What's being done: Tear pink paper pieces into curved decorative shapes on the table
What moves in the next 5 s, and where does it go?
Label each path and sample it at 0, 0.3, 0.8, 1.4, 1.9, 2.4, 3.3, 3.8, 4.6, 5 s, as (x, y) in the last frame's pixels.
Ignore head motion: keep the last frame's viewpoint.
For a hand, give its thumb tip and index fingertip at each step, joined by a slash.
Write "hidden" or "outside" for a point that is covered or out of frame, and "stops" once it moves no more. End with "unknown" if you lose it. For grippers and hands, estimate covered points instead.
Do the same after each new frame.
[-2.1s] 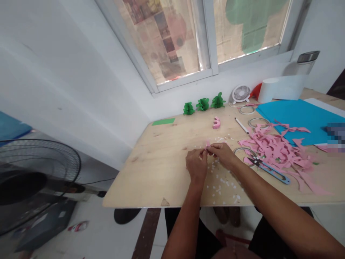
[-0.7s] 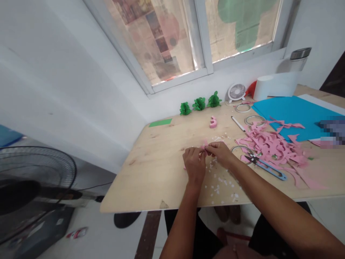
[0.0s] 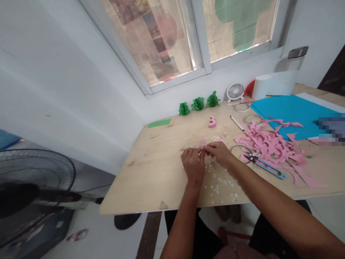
left hand: (203, 152)/(203, 152) (203, 152)/(204, 153) (205, 152)/(204, 155) (205, 152)/(205, 155) (203, 154)/(204, 157) (198, 162)/(200, 160) (200, 150)/(200, 150) (198, 153)/(198, 150) (198, 152)/(199, 151) (196, 153)/(198, 154)

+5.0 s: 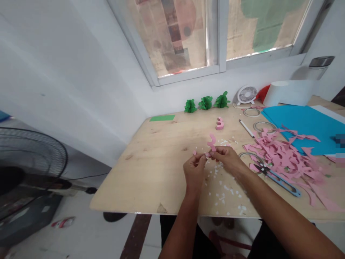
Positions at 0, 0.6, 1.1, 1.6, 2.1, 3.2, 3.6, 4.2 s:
left hand: (205, 157)/(206, 158) (206, 159)/(206, 156) (207, 158)/(209, 159) (207, 158)/(209, 160) (207, 158)/(209, 159) (207, 163)/(207, 166) (206, 169)/(210, 170) (202, 188)/(206, 181)

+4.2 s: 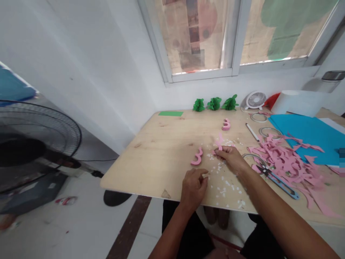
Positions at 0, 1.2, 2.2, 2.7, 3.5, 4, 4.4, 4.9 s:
curved pink paper cutout: (219, 145) (217, 144) (206, 157) (203, 155) (196, 154) stops
left hand: (205, 179)/(209, 173) (214, 146)/(215, 148) (204, 155)/(204, 159) (197, 154)/(199, 153) (192, 157)/(195, 156) stops
right hand: (215, 151)/(214, 153) (213, 154)/(215, 159) (210, 154)/(209, 157) (204, 152)/(208, 156) (196, 152)/(200, 153) stops

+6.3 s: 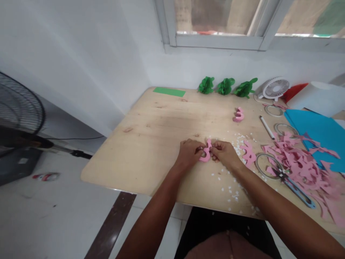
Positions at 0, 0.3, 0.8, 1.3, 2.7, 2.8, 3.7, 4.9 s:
right hand: (210, 150)/(211, 151) (210, 150)/(210, 150) (212, 150)/(211, 148) (214, 150)/(212, 148) (215, 152)/(212, 144) (215, 152)/(213, 144) (216, 150)/(214, 134) (216, 136)/(209, 129)

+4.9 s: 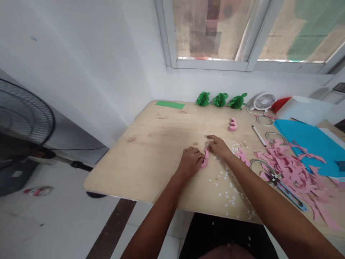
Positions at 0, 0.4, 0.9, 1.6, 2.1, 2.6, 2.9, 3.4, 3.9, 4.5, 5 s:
layered stack of curved pink cutouts: hidden hidden (205, 163) (205, 163) (205, 163) (205, 163) (205, 163) (206, 162) (204, 163) (208, 161) (208, 156)
left hand: (202, 159)/(205, 160) (201, 159)/(205, 159) (200, 159)/(203, 155) (201, 158)/(204, 155) (200, 154)/(202, 153) (204, 155)/(205, 154) (204, 154)/(205, 155) (204, 153)/(205, 152) (204, 150)/(205, 153) (204, 163)/(207, 163) (208, 162)/(207, 164)
right hand: (212, 144)/(206, 137) (218, 156)/(213, 153) (219, 169)/(211, 162) (216, 169)/(208, 164) (215, 171)/(206, 167) (215, 169)/(206, 162) (214, 167)/(206, 161) (214, 165)/(210, 159) (208, 160)/(207, 160) (210, 157)/(209, 160) (209, 156)/(208, 158)

